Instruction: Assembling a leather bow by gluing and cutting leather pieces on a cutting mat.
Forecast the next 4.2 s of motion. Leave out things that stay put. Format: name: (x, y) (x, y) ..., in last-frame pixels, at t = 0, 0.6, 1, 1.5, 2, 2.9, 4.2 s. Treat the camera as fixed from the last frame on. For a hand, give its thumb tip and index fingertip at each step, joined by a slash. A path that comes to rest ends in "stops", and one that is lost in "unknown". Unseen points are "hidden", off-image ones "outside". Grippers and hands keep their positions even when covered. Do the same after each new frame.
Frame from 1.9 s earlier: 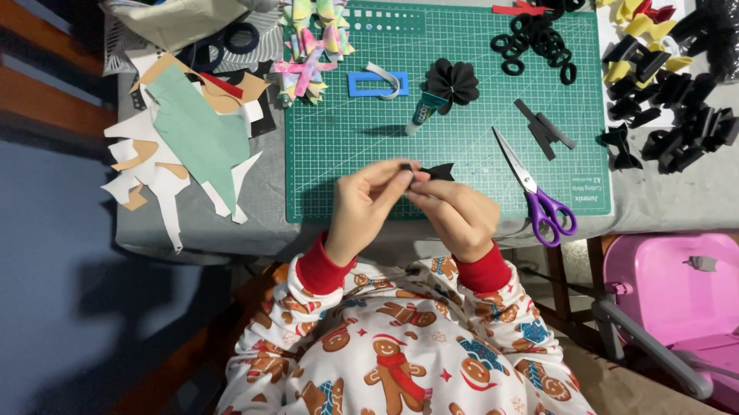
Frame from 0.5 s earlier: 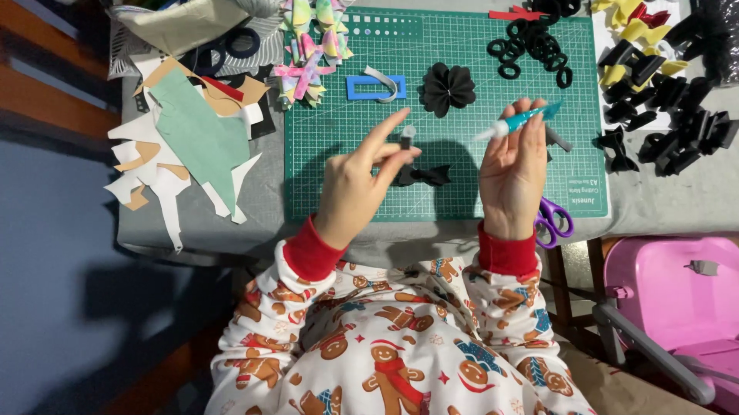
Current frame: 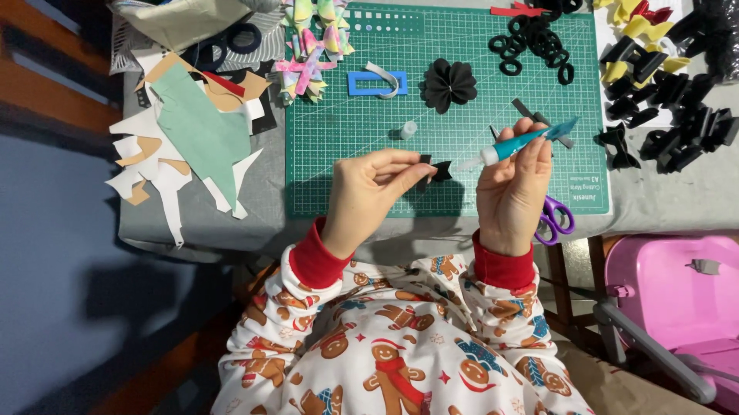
teal glue tube: (520, 144) (514, 166) (513, 168) (513, 168) (514, 169) (514, 174) (465, 123)
narrow black leather strip: (425, 160) (434, 169) (435, 172) (438, 175) (439, 175) (439, 176) (399, 175)
left hand: (423, 168)/(422, 157) (429, 176)/(429, 169) (430, 178)/(430, 171) (431, 179)/(431, 172) (433, 181)/(431, 172) (433, 182)/(432, 174) (392, 173)/(390, 165)
right hand: (541, 142)/(534, 126) (535, 165)/(526, 159) (533, 168)/(527, 163) (529, 166)/(526, 162) (531, 168)/(525, 163) (532, 178)/(530, 169) (469, 121)/(477, 113)

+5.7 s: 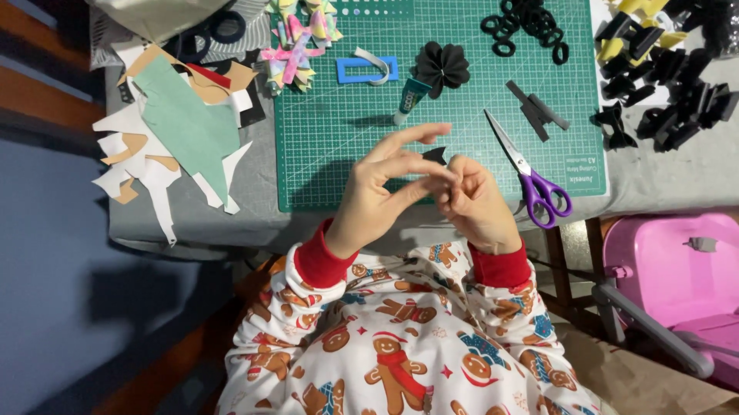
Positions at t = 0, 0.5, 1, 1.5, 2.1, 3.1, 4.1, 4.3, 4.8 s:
narrow black leather strip: hidden (465, 145) (480, 144) (488, 138) (490, 168) (483, 175) stops
black leather bow with hair tie: (421, 158) (422, 159) (450, 168) (455, 169) (457, 159) stops
left hand: (438, 186)/(448, 176) (410, 173)/(410, 146) (434, 193)/(433, 172) (434, 181)/(444, 165) (436, 174)/(443, 158) (440, 176)/(445, 161) (442, 174)/(446, 159) (450, 176)/(451, 157) (447, 171)/(451, 157)
right hand: (459, 196)/(457, 187) (464, 162)/(468, 151) (468, 165)/(481, 148) (475, 160)/(493, 137) (498, 175)/(507, 168) (467, 171)/(479, 164) (462, 170)/(476, 164) (463, 169)/(478, 162) (464, 171)/(482, 156)

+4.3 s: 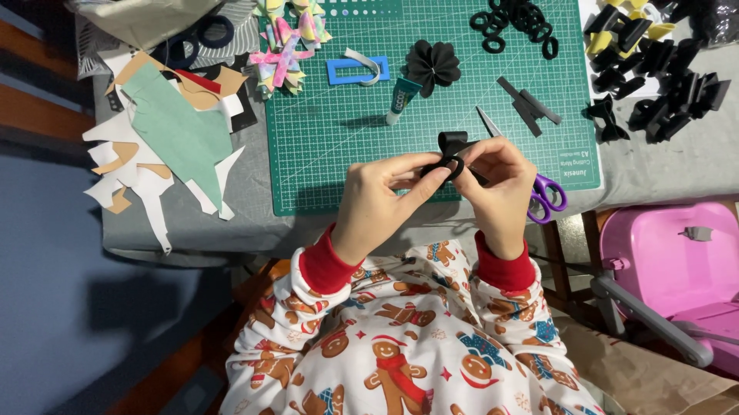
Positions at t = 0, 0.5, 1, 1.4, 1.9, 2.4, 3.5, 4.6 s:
narrow black leather strip: (475, 173) (474, 170) (474, 169) (475, 167) (476, 166) (478, 162) (461, 138) (440, 165)
black leather bow with hair tie: (449, 159) (449, 159) (446, 160) (445, 161) (447, 162) (449, 162) (454, 161) (459, 191)
left hand: (440, 173)/(441, 153) (437, 168)/(440, 153) (433, 164)/(434, 153) (433, 168)/(439, 157) (434, 168)/(439, 157) (436, 167)/(442, 158) (442, 167)/(441, 157) (443, 186)/(442, 175)
right hand: (454, 165)/(468, 158) (455, 167)/(472, 151) (455, 167)/(475, 150) (457, 167)/(479, 152) (456, 170)/(475, 152) (460, 164)/(479, 144) (462, 167)/(469, 154) (459, 188)/(467, 175)

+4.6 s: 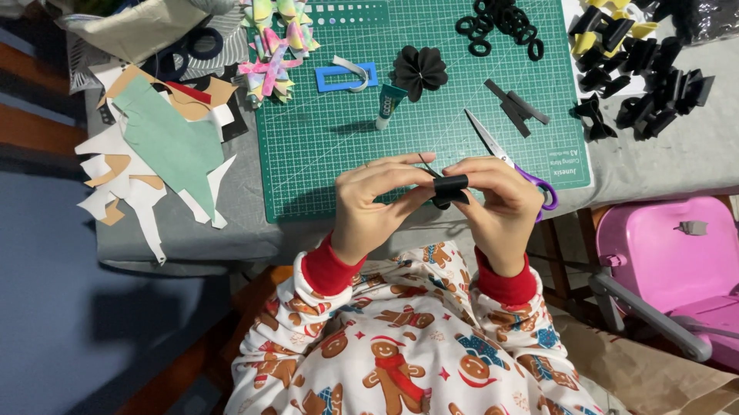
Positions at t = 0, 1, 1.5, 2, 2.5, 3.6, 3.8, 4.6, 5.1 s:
narrow black leather strip: (428, 166) (429, 186) (425, 178) (426, 171) (431, 176) (434, 171) (431, 173) (435, 170) (443, 157)
black leather bow with hair tie: (448, 191) (460, 193) (456, 177) (456, 172) (459, 172) (465, 160) (464, 158) (462, 153) (455, 160)
left hand: (433, 187)/(431, 176) (442, 199)/(440, 180) (438, 183)/(433, 170) (438, 179)/(436, 167) (439, 186)/(439, 168) (446, 182)/(447, 167) (445, 182)/(445, 168) (441, 199)/(449, 164) (438, 165)/(442, 151)
right hand: (449, 189)/(456, 175) (448, 194)/(461, 180) (449, 182)/(455, 169) (452, 175)/(482, 156) (455, 176)/(488, 156) (460, 169)/(492, 168) (462, 174)/(488, 172) (461, 170)/(485, 157) (463, 167)/(486, 162)

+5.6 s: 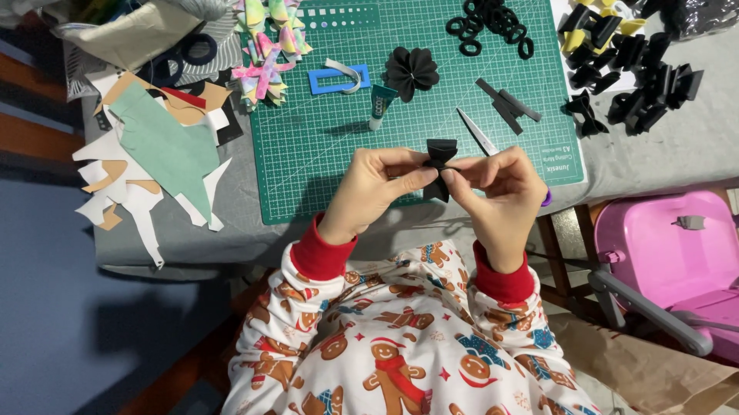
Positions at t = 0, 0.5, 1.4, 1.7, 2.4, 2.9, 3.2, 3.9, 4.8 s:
narrow black leather strip: (435, 165) (437, 176) (441, 187) (440, 196) (436, 200) (437, 196) (437, 196) (446, 187) (445, 212)
black leather bow with hair tie: (439, 168) (436, 177) (434, 187) (434, 194) (431, 196) (430, 191) (427, 189) (430, 180) (438, 197)
left hand: (429, 174)/(437, 164) (429, 184)/(439, 175) (429, 196)/(440, 178) (428, 202)/(437, 184) (427, 204)/(432, 187) (428, 203)/(431, 184) (427, 200)/(431, 180) (427, 191)/(432, 176) (430, 206)/(434, 195)
right hand: (450, 172)/(484, 177) (447, 182)/(486, 190) (454, 186)/(456, 174) (447, 197)/(454, 187) (444, 201)/(454, 190) (443, 213)/(451, 187) (440, 206)/(447, 189) (444, 188)/(450, 176) (452, 199)/(464, 192)

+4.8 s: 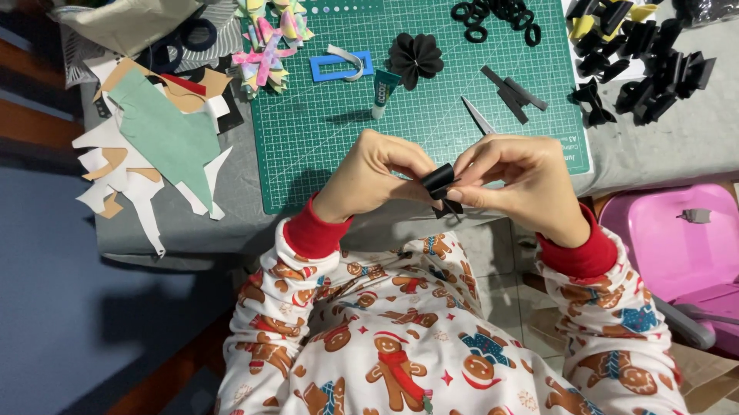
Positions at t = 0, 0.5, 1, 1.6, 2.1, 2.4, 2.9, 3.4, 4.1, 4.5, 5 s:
narrow black leather strip: (449, 205) (450, 210) (445, 203) (452, 179) (457, 168) (459, 165) (450, 165) (450, 165) (453, 165) (459, 171) (462, 173)
black leather bow with hair tie: (442, 190) (443, 190) (441, 191) (439, 175) (441, 170) (441, 169) (436, 170) (436, 168) (436, 168) (439, 173) (442, 173)
purple-handled scissors: (509, 156) (509, 156) (509, 156) (509, 156) (509, 156) (509, 156) (509, 156) (505, 162) (472, 248) (457, 217) (454, 210)
left hand: (434, 199)/(438, 188) (435, 196)/(435, 184) (436, 200)/(432, 187) (436, 183)/(433, 170) (440, 181)/(442, 163) (441, 178)/(445, 161) (433, 178)/(437, 165) (434, 177)/(435, 169) (438, 177)/(438, 171) (440, 179)/(443, 172) (445, 178)/(445, 172)
right hand: (456, 193)/(468, 185) (456, 194)/(463, 186) (449, 194)/(462, 185) (474, 177)/(479, 159) (462, 173)/(484, 156) (460, 168)/(504, 143) (531, 194)/(550, 161) (521, 202)/(526, 165) (456, 299)/(476, 268) (438, 266)/(454, 241) (430, 252)/(446, 231)

